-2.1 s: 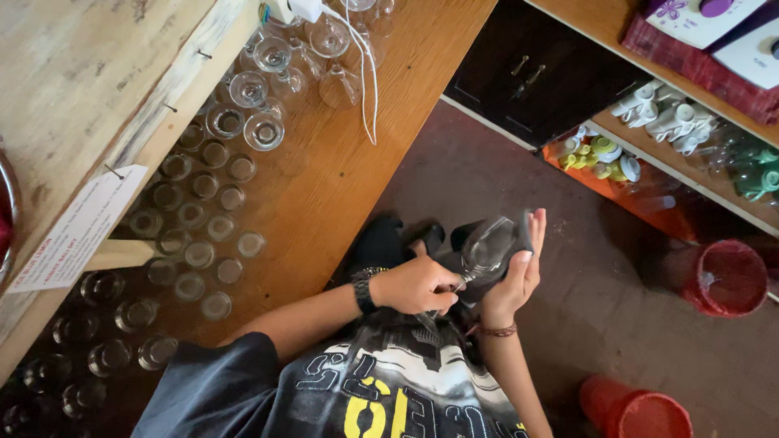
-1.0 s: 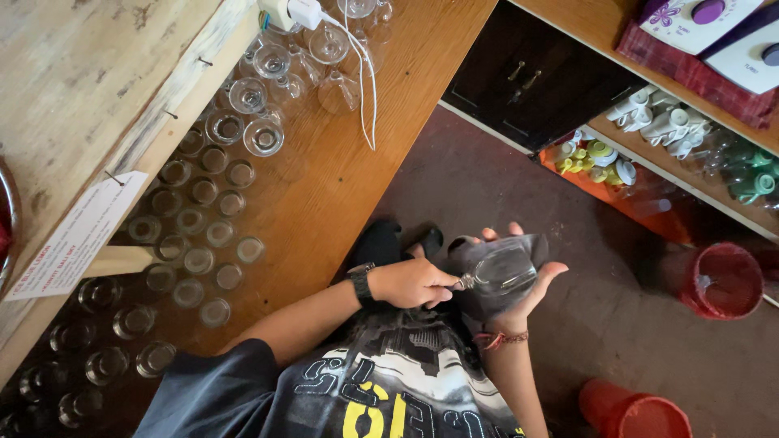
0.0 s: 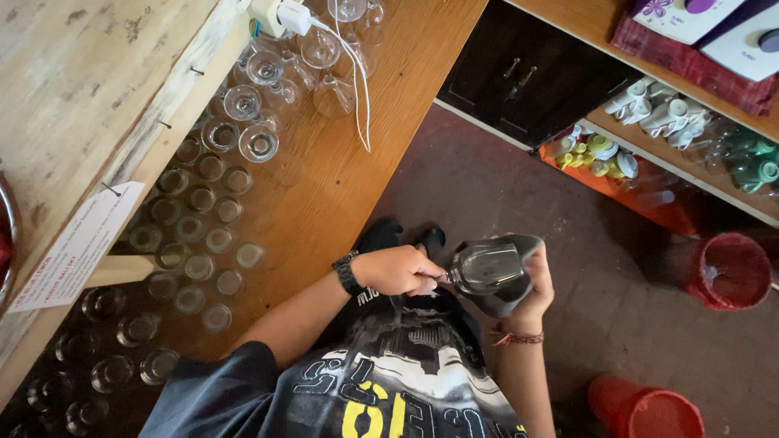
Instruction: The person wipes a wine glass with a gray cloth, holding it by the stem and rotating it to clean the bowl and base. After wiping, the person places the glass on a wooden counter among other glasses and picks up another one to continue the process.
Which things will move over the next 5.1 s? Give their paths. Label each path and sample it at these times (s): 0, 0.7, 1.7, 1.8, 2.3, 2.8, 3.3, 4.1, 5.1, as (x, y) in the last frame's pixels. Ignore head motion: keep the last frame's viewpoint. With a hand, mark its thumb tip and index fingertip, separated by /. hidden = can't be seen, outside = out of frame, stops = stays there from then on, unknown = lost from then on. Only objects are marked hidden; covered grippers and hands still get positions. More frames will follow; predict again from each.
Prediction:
clear wine glass: (480, 271) (464, 266) (470, 262) (471, 260) (472, 261) (473, 257) (469, 257) (471, 252) (467, 249)
gray cloth: (505, 275) (474, 246) (480, 258) (488, 261) (485, 259) (481, 266) (480, 249) (489, 250) (473, 244)
left hand: (431, 286)/(446, 287) (417, 278)/(433, 278) (424, 281)/(437, 284) (426, 279)/(440, 280) (429, 279)/(435, 286) (431, 278)/(433, 280) (428, 277)/(428, 268) (436, 275)/(439, 287) (435, 265)/(433, 271)
right hand: (537, 262)/(514, 236) (504, 290)/(485, 284) (510, 277)/(497, 269) (508, 273)/(499, 264) (521, 272)/(503, 268) (517, 266)/(501, 261) (507, 265)/(494, 261) (512, 245)/(499, 243) (505, 242)/(504, 241)

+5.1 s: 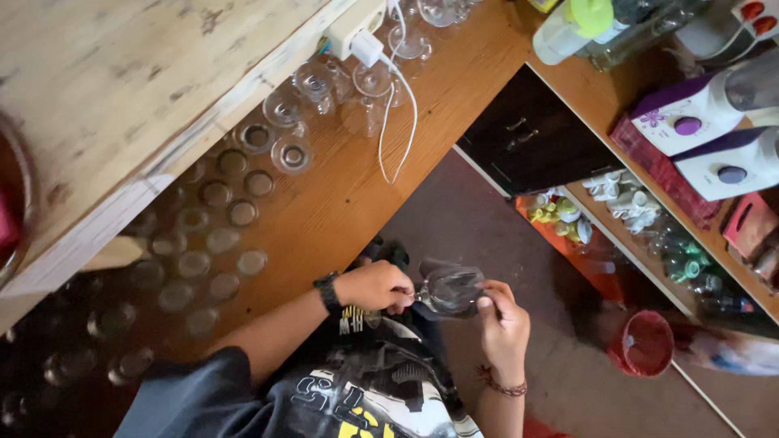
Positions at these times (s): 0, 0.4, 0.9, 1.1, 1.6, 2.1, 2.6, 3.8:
clear wine glass: (443, 292) (462, 296) (467, 314) (460, 293) (469, 286) (461, 264) (472, 286) (479, 315)
gray cloth: (450, 290) (449, 308) (484, 323) (477, 293) (490, 280) (491, 302) (492, 308) (539, 302)
left hand: (409, 300)/(404, 305) (411, 312)/(412, 294) (424, 331)/(424, 333) (422, 323)/(428, 327) (430, 314)/(436, 320) (427, 300)/(438, 308) (433, 323)/(440, 330) (433, 341)/(437, 350)
right hand: (481, 296)/(479, 294) (508, 303)/(491, 304) (506, 324)/(511, 308) (451, 319)/(458, 303) (479, 305)/(481, 289) (536, 322)/(520, 301) (485, 327)/(487, 316) (560, 311)/(551, 308)

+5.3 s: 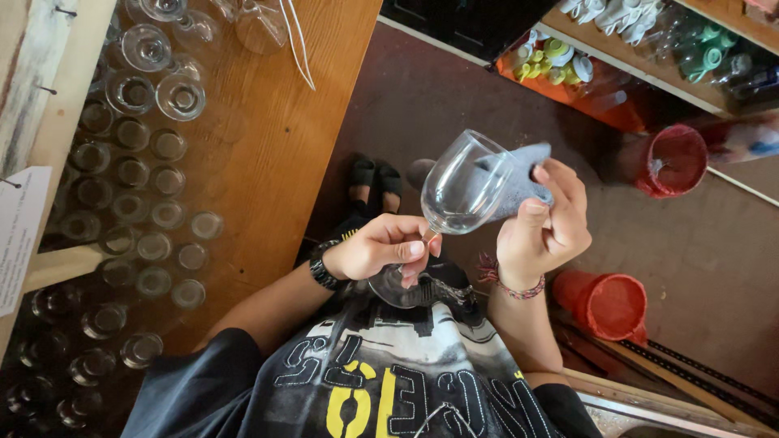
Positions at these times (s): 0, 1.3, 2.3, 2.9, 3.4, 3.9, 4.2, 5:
gray cloth: (516, 179) (473, 181) (454, 194) (463, 198) (465, 201) (460, 202) (464, 206) (463, 208)
left hand: (420, 245)/(431, 254) (424, 246)/(429, 252) (409, 227)/(418, 209) (413, 226)/(416, 218) (414, 225)/(419, 203) (413, 223)/(417, 201) (419, 233)/(425, 211) (419, 240)/(427, 227)
right hand: (528, 199)/(532, 170) (511, 184)/(516, 172) (500, 178)/(511, 172) (497, 178)/(498, 168) (500, 181)/(495, 181) (491, 178)/(485, 180) (493, 191)/(488, 190) (489, 195)/(489, 203)

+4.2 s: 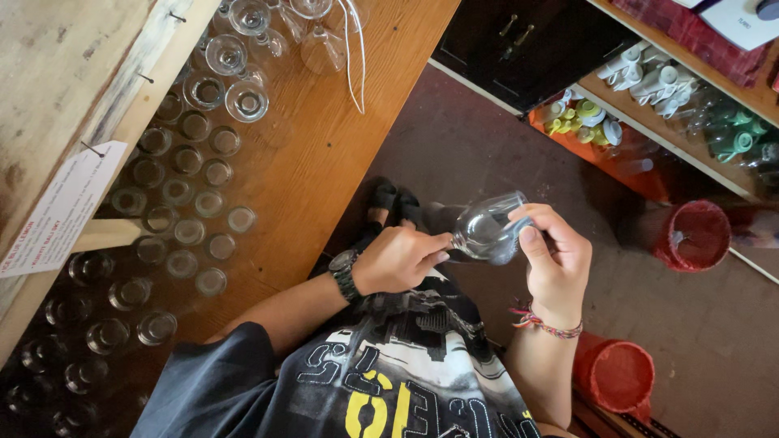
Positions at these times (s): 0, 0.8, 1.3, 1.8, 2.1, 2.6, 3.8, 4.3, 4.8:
gray cloth: (493, 237) (490, 239) (491, 236) (503, 230) (496, 233) (487, 221) (494, 224) (489, 222) (483, 224)
left hand: (443, 257)/(451, 238) (443, 263)/(451, 252) (443, 259)/(452, 250) (439, 254)/(447, 236) (440, 248)/(445, 230) (440, 253)/(445, 235) (453, 273)/(464, 283) (459, 247)/(452, 205) (453, 243)/(454, 218)
right hand: (523, 227)/(517, 226) (517, 231)/(515, 238) (523, 224)/(525, 223) (530, 206)/(535, 212) (525, 205)/(538, 207) (512, 214)/(514, 211) (543, 218)/(526, 226) (519, 206)/(510, 214) (509, 209)/(505, 219)

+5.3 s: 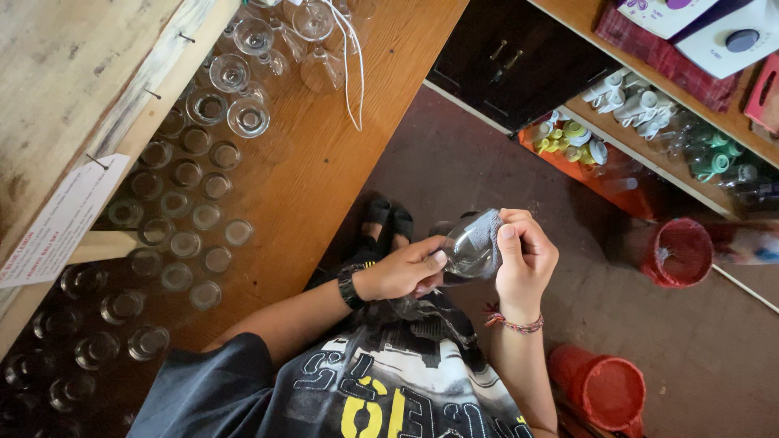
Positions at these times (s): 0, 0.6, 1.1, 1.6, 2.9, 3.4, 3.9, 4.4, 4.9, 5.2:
clear wine glass: (467, 248) (466, 261) (451, 272) (476, 234) (369, 190) (330, 125) (292, 91) (283, 81) stops
gray cloth: (480, 238) (473, 239) (466, 248) (495, 212) (445, 237) (434, 236) stops
left hand: (444, 254)/(462, 254) (436, 252)/(468, 282) (429, 264)/(465, 310) (440, 243)/(455, 258) (375, 180)/(373, 177) (326, 115)/(332, 104) (283, 84)/(292, 72) (286, 90)/(289, 80) (303, 96)/(287, 86) (300, 85)/(300, 84)
right hand: (505, 226)/(500, 236) (516, 242)/(502, 251) (524, 265)/(500, 270) (522, 214)/(492, 186) (479, 232)/(476, 218) (477, 236)/(473, 220) (475, 234)/(469, 222) stops

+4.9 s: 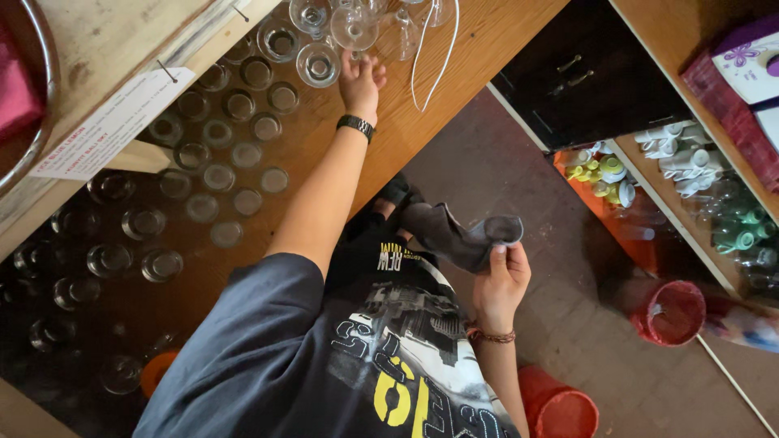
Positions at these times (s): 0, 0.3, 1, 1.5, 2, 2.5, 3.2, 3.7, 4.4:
clear wine glass: (355, 35) (357, 34) (372, 20) (368, 30) (404, 135) outside outside outside outside
gray cloth: (463, 237) (459, 237) (457, 239) (451, 237) (463, 237) (472, 234) (499, 230) (498, 238) (495, 235)
left hand: (366, 57)/(352, 42) (366, 45)/(365, 44) (367, 35)/(382, 28) (376, 39)/(376, 40) (392, 148)/(392, 146) (543, 29)/(547, 18) outside outside (497, 0)/outside
right hand: (501, 244)/(497, 231) (498, 245)/(495, 234) (495, 247)/(495, 234) (490, 247)/(488, 235) (486, 246)/(486, 234) (507, 247)/(504, 236) (528, 244)/(524, 234) (527, 251)/(524, 242) (528, 245)/(523, 235)

